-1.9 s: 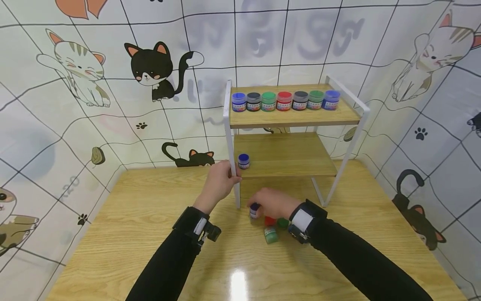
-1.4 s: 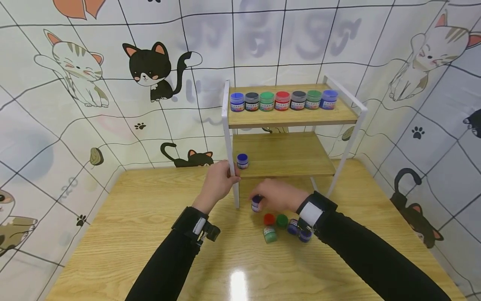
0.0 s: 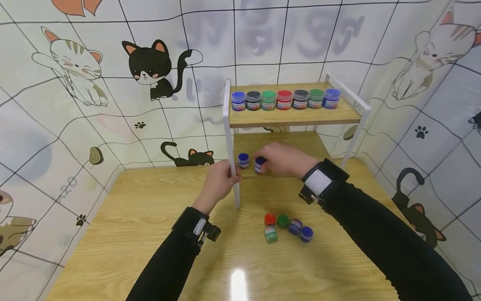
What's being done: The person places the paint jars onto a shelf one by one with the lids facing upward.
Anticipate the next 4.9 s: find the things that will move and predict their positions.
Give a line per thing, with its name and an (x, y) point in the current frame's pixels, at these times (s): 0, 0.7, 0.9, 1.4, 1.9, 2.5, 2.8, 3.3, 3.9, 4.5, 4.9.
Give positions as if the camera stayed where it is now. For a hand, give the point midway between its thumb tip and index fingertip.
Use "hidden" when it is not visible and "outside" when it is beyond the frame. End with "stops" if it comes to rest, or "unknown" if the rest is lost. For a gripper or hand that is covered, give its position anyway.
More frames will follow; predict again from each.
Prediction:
right hand: (260, 165) (257, 160) (256, 159) (255, 159) (255, 159) (268, 160) (270, 180) (271, 216) (273, 234) stops

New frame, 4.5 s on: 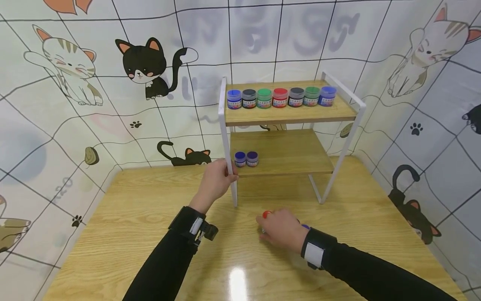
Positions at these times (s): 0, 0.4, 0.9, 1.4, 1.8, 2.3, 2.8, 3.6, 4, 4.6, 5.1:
small light green paint jar: (267, 232) (266, 230) (269, 235) (271, 239) (270, 238) (269, 236) (270, 234) (266, 215) (265, 201) (266, 187) (267, 174)
right hand: (265, 232) (267, 230) (272, 236) (272, 243) (271, 245) (270, 240) (270, 239) (265, 218) (265, 204) (265, 189) (266, 175)

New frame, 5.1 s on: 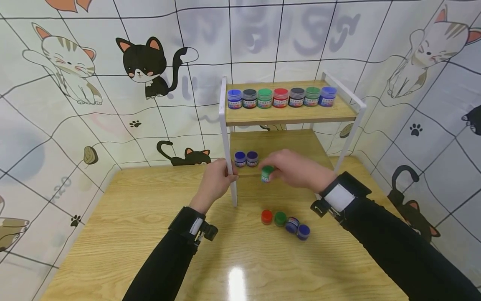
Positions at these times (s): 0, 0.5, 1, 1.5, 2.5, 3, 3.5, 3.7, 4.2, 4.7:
small light green paint jar: (268, 174) (269, 164) (268, 159) (264, 159) stops
right hand: (266, 175) (268, 166) (268, 159) (264, 159) (269, 155) (273, 175) (275, 198) (272, 208) (265, 220) (265, 224)

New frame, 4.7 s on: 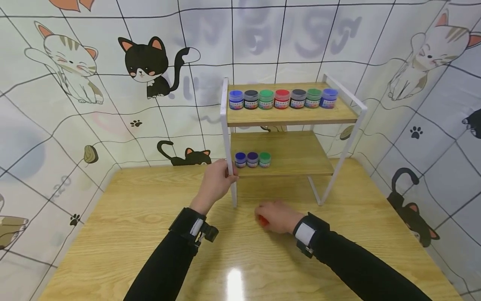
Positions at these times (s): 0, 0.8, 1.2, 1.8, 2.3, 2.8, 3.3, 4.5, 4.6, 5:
small red paint jar: (263, 220) (261, 219) (259, 219) (262, 218) (264, 216) (265, 214) (266, 211) (268, 201) (267, 202) (267, 196)
right hand: (264, 225) (264, 219) (259, 221) (263, 221) (263, 219) (265, 217) (266, 213) (268, 203) (268, 204) (267, 197)

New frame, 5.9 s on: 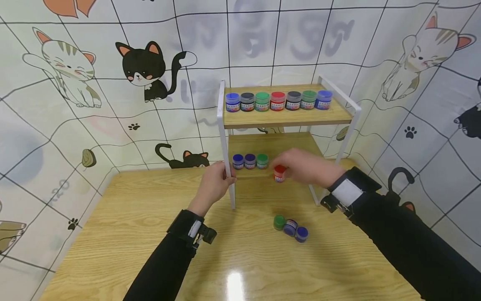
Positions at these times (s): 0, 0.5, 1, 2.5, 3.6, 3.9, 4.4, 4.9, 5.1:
small red paint jar: (280, 173) (280, 162) (276, 160) stops
right hand: (280, 172) (282, 161) (277, 159) (278, 159) (275, 212) (275, 221) (277, 226) (277, 222) (275, 221)

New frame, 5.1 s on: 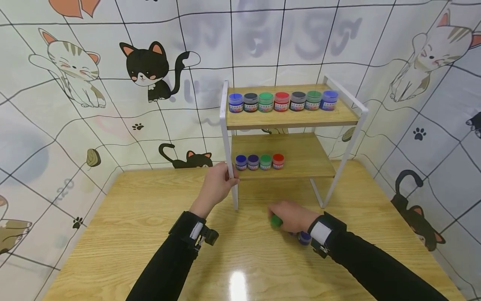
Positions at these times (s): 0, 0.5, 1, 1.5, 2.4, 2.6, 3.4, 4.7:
small dark green paint jar: (277, 221) (275, 220) (273, 218) (274, 217) (272, 218) (272, 218) (274, 214) (280, 199)
right hand: (279, 223) (276, 222) (274, 220) (275, 219) (270, 219) (270, 219) (272, 214) (278, 200)

